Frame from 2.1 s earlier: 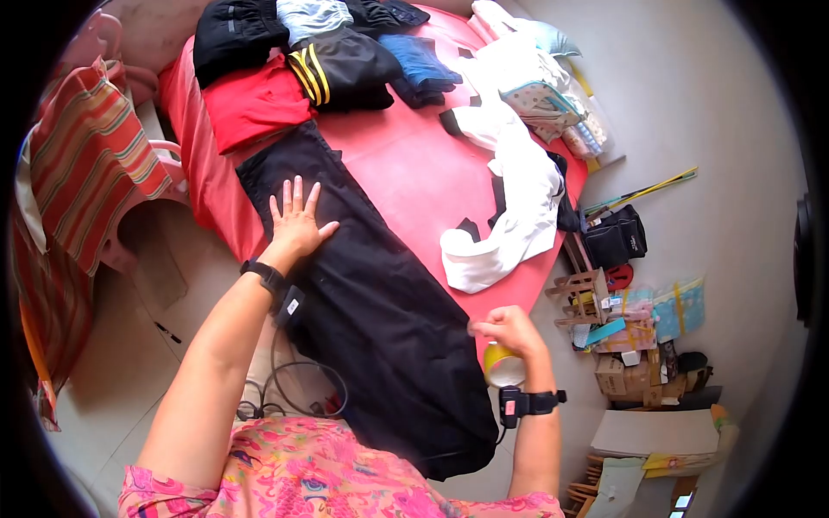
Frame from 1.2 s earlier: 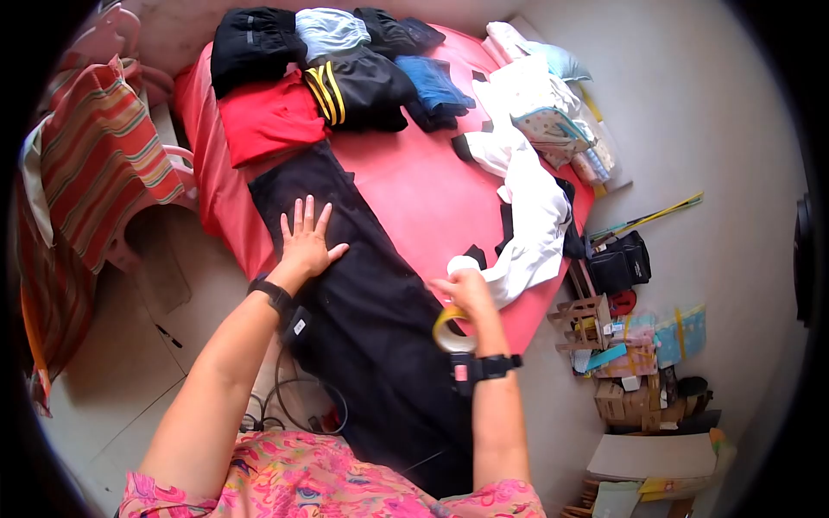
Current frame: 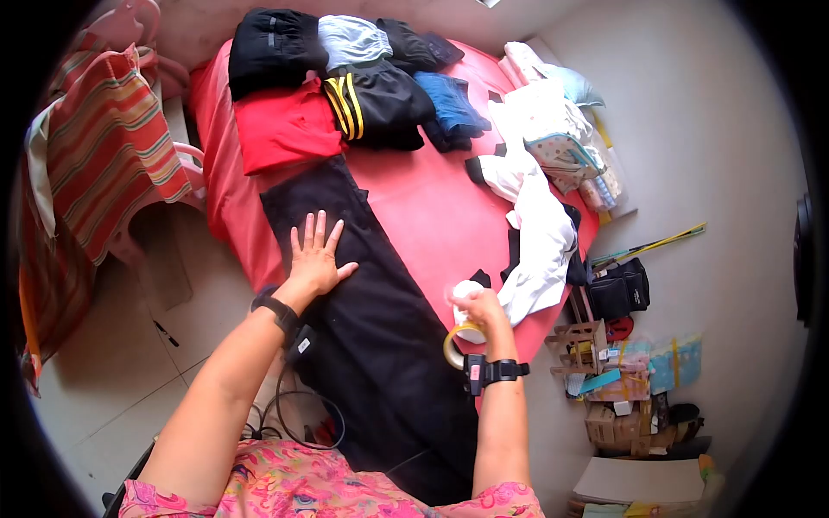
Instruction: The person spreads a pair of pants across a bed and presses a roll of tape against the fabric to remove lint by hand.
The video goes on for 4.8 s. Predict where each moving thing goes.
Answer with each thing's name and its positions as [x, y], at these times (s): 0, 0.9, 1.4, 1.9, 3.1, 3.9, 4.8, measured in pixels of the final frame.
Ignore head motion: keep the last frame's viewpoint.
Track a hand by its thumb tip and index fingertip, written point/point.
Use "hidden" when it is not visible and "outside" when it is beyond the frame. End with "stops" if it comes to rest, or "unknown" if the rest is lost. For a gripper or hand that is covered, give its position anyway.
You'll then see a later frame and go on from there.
yellow tape roll: [464, 346] [411, 318] [463, 316] [448, 324] [419, 325] [460, 344] [416, 375]
right hand: [446, 298]/[460, 310] [395, 277]/[411, 281] [437, 266]/[451, 277] [430, 276]/[445, 286] [395, 288]/[410, 290] [438, 294]/[450, 304] [409, 323]/[420, 337]

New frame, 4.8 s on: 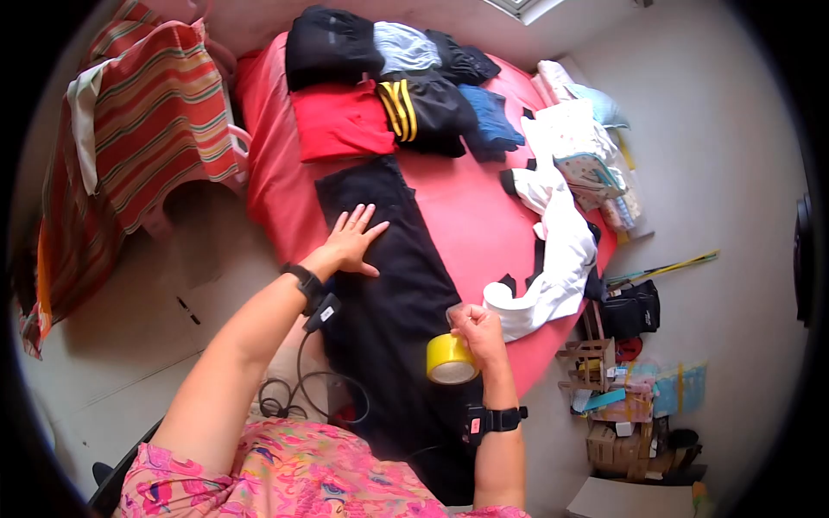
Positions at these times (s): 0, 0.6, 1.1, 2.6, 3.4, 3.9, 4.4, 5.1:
yellow tape roll: [452, 359] [412, 391] [403, 362] [417, 313] [379, 343] [377, 337] [337, 323] [331, 288]
left hand: [375, 272]/[384, 224] [448, 353]/[469, 323] [420, 334]/[436, 298] [433, 288]/[452, 285] [362, 267]/[369, 256] [355, 280]/[361, 262] [341, 284]/[343, 273] [316, 260]/[321, 256]
right hand: [450, 310]/[459, 324] [484, 323]/[441, 331] [456, 316]/[415, 313] [401, 311]/[449, 263] [379, 328]/[376, 302] [371, 330]/[383, 298] [328, 326]/[351, 296] [318, 308]/[347, 264]

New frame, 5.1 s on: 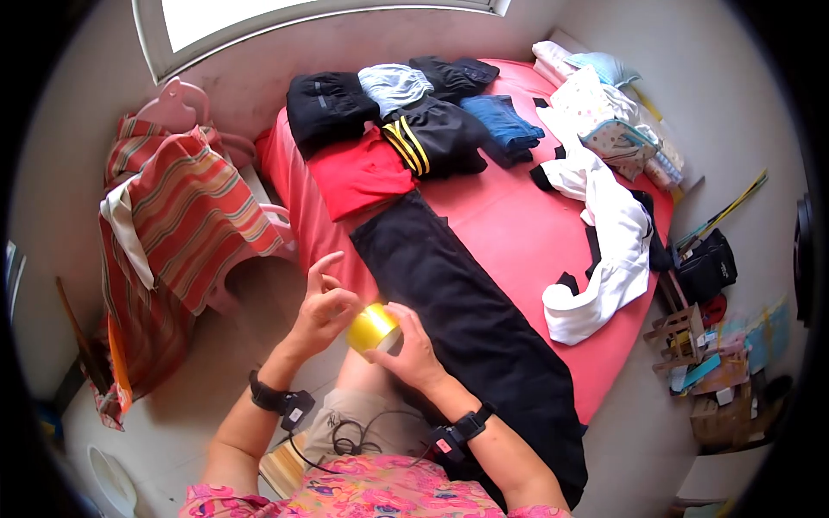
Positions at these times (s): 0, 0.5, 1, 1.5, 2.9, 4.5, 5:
yellow tape roll: [374, 332] [351, 303] [365, 288] [353, 276] [386, 250] [343, 288] [353, 289]
left hand: [354, 309]/[357, 305] [361, 267]/[366, 258] [380, 253]/[377, 254] [372, 241]/[370, 241] [416, 223]/[413, 223] [376, 260]/[369, 260] [373, 257]/[368, 259]
right hand: [368, 352]/[387, 306] [472, 314]/[490, 292] stops

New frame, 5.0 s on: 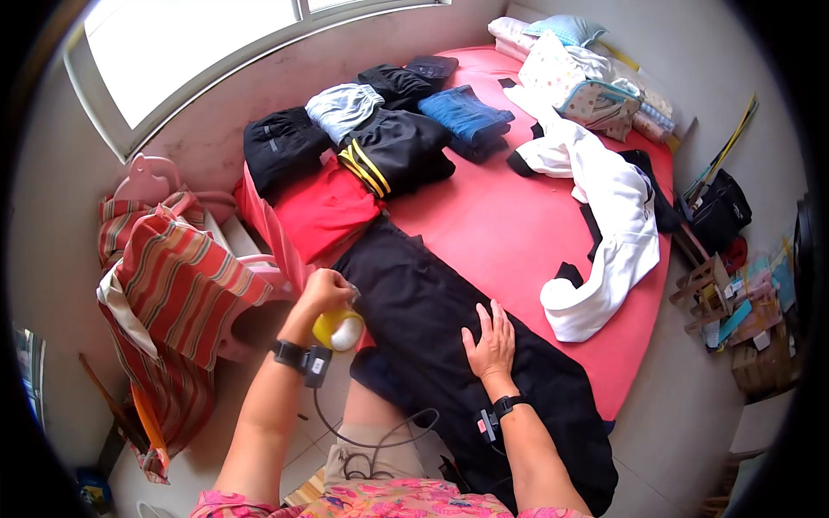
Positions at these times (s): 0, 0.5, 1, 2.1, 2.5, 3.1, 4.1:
yellow tape roll: [338, 328] [342, 320] [348, 331] [347, 323] [373, 324] [406, 335] [385, 332]
left hand: [351, 292]/[347, 295] [356, 285]/[351, 286] [366, 299]/[361, 301] [365, 289]/[359, 290] [393, 290]/[389, 291] [423, 294]/[417, 293] [412, 300]/[408, 299]

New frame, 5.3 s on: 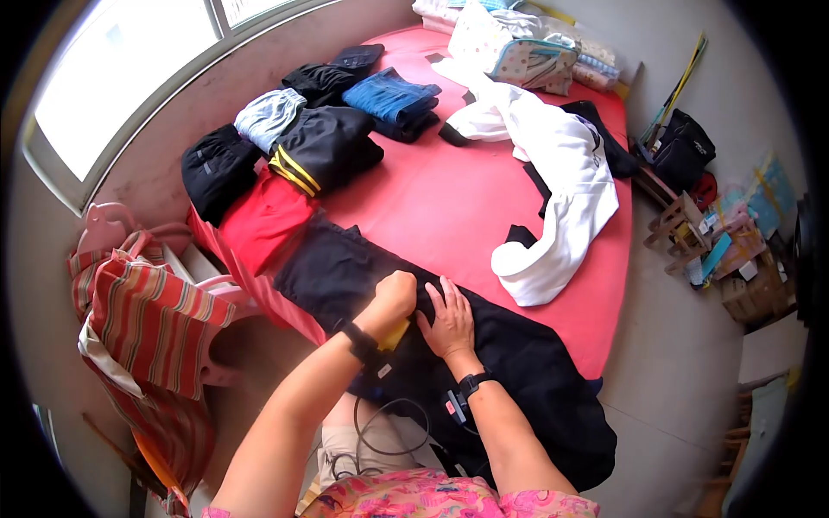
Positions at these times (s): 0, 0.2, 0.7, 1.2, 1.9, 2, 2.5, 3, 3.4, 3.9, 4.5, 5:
yellow tape roll: [391, 334] [363, 343] [362, 357] [350, 361] [353, 385] [366, 392] [388, 377] [406, 370] [441, 344] [405, 394] [383, 399] [307, 367]
left hand: [404, 300]/[400, 293] [386, 309]/[378, 307] [384, 318]/[379, 318] [373, 325]/[367, 326] [385, 354]/[379, 353] [395, 356]/[390, 355] [418, 343]/[412, 344] [437, 338]/[429, 337] [462, 307]/[457, 303] [456, 375]/[448, 370] [409, 374]/[404, 371] [317, 331]/[310, 330]
right hand: [421, 312]/[432, 283] [420, 311]/[432, 282] [489, 326]/[494, 311] [499, 337]/[506, 319] unknown

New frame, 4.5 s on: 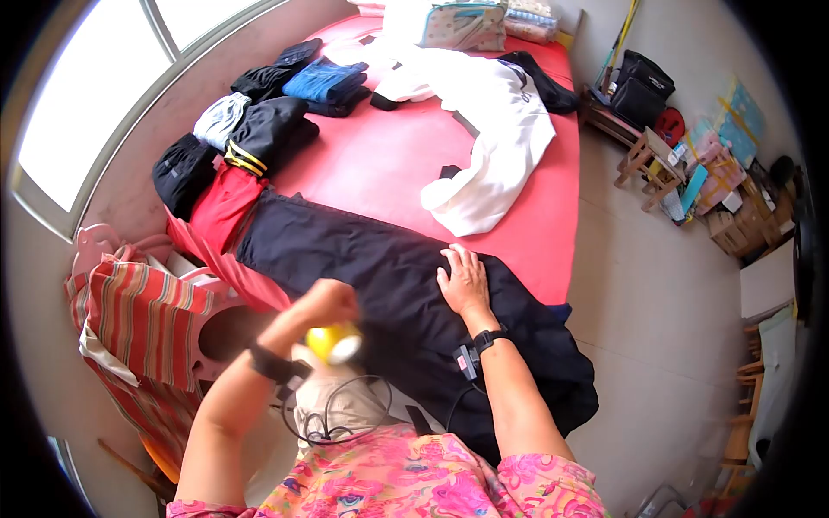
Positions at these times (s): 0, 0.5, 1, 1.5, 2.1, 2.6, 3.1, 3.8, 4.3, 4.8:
yellow tape roll: [333, 342] [268, 325] [270, 312] [290, 313] [314, 329] [321, 337] [336, 321] [385, 337] [427, 365] [429, 361]
left hand: [354, 314]/[350, 312] [272, 289]/[267, 290] [271, 280]/[269, 282] [292, 277]/[290, 279] [326, 291]/[321, 293] [328, 299]/[324, 302] [352, 276]/[347, 278] [421, 323]/[416, 320] [477, 354]/[475, 348] [480, 354]/[477, 349]

